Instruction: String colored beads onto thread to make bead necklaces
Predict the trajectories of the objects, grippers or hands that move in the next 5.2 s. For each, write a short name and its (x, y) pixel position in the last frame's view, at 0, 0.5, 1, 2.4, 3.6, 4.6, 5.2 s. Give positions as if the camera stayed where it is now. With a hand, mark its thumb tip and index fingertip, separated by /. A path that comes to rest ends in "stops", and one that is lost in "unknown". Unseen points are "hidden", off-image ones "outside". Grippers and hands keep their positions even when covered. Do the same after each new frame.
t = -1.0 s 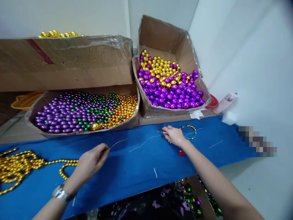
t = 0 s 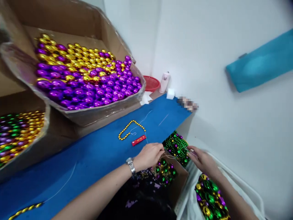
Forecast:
pink thread snips: (192, 152) (176, 152) (175, 146) (161, 135) stops
long thin needle: hidden hidden hidden (136, 146) (135, 146) (132, 149) (146, 95)
left hand: (164, 151)/(163, 155) (171, 147)/(169, 150) (167, 146)/(167, 149) (128, 144)/(128, 148) (128, 144)/(128, 148) (127, 142)/(127, 147) (117, 105)/(118, 108)
right hand: (190, 154)/(188, 150) (179, 154)/(176, 150) (177, 146)/(176, 143) (145, 152)/(140, 150) (144, 152)/(138, 150) (140, 156)/(134, 154) (138, 100)/(135, 101)

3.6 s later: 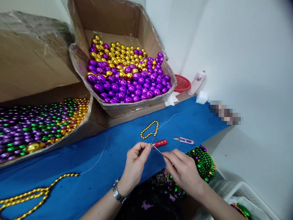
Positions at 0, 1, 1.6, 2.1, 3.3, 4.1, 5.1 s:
long thin needle: (158, 150) (155, 153) (184, 97) hidden (92, 143) (84, 135) (85, 134)
short gold bead strand with thread: (150, 128) (150, 129) (151, 129) (180, 108) (170, 126) stops
small green bead: hidden hidden hidden hidden hidden (48, 115) (51, 121)
left hand: (152, 146)/(152, 150) (152, 144)/(151, 149) (149, 103)/(148, 107) (149, 127)/(150, 131) (41, 142)/(52, 135) (45, 115)/(55, 115) (53, 121)/(57, 117)
right hand: (167, 159)/(161, 155) (163, 162)/(156, 158) (172, 102)/(168, 102) outside (95, 156)/(100, 160) (93, 149)/(90, 148) (100, 144)/(93, 143)

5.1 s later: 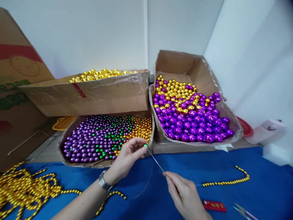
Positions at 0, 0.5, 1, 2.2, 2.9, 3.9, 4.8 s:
long thin needle: (156, 161) (172, 154) (179, 153) hidden (159, 159) (157, 167) (154, 157)
small green bead: (146, 146) (179, 168) (186, 167) hidden (169, 171) (164, 174) (167, 173)
large gold bead: hidden hidden hidden hidden (143, 141) (144, 157) (160, 165)
left hand: (148, 148)/(148, 143) (168, 116)/(168, 114) (170, 114)/(169, 110) (177, 106)/(176, 103) (141, 139)/(143, 134) (149, 162)/(142, 145) (116, 139)/(119, 139)
right hand: (170, 181)/(163, 175) (184, 177)/(178, 172) (191, 176)/(186, 172) unknown

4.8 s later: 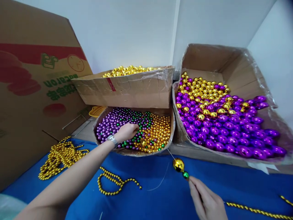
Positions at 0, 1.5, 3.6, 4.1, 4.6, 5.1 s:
long thin needle: (172, 156) (162, 155) hidden (134, 184) (141, 174) (146, 180)
small green bead: (186, 175) (176, 173) hidden hidden (199, 203) (199, 203)
large gold bead: (179, 165) (168, 163) hidden hidden hidden (191, 202)
extra-large green bead: hidden hidden hidden (85, 176) (116, 169) (125, 177)
left hand: (137, 131)/(139, 131) (153, 144)/(155, 143) outside (71, 179)/(84, 168) (110, 168)/(119, 156) (126, 180)/(129, 161)
right hand: (192, 188)/(188, 180) (186, 184)/(179, 178) unknown

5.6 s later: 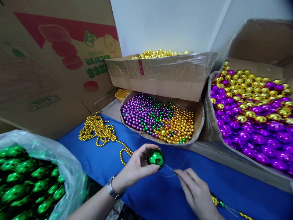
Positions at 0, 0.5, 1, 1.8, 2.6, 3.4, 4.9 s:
long thin needle: (168, 167) (168, 169) (169, 170) (170, 171) (184, 151) (191, 150) (195, 147)
extra-large green bead: (156, 159) (156, 158) (158, 158) (160, 159) (190, 165) (198, 165) (201, 162)
left hand: (160, 167)/(159, 148) (159, 166)/(160, 148) (160, 164)/(162, 146) (161, 165)/(163, 147) (169, 129)/(171, 128) (179, 132)/(177, 129) (196, 135)/(197, 134)
right hand: (182, 179)/(174, 172) (180, 182)/(173, 176) (181, 183)/(173, 177) (183, 185)/(176, 179) (201, 185)/(194, 178) (209, 184)/(202, 178) (216, 184)/(207, 177)

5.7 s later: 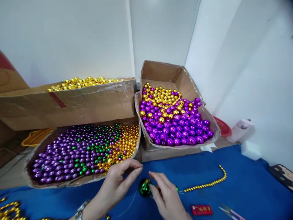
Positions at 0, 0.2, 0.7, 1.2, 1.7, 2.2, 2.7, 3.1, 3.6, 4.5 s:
long thin needle: (145, 173) (152, 170) (158, 162) (157, 164) (146, 168) (141, 174) (141, 183) (137, 174) (133, 177) (133, 175)
extra-large green bead: (146, 188) (156, 194) (156, 194) (156, 194) (156, 194) (156, 194) (151, 200) (148, 200) stops
large purple bead: hidden hidden hidden hidden (134, 150) (125, 159) (127, 173) (145, 185) (142, 187) (141, 185)
left hand: (141, 171)/(142, 171) (152, 160)/(152, 163) (166, 120)/(163, 117) (154, 134)/(154, 131) (132, 146)/(135, 141) (124, 155)/(128, 149) (130, 175)/(128, 162) (122, 171)/(125, 161) (102, 163)/(103, 164) (122, 166)/(125, 161)
right hand: (154, 186)/(149, 177) (155, 181)/(149, 182) (161, 178)/(154, 180) (161, 182)/(155, 179) (157, 191)/(151, 185) (156, 196)/(149, 189) (154, 196)/(147, 191) (154, 197)/(148, 192) (151, 200)/(146, 195) (151, 195)/(145, 193)

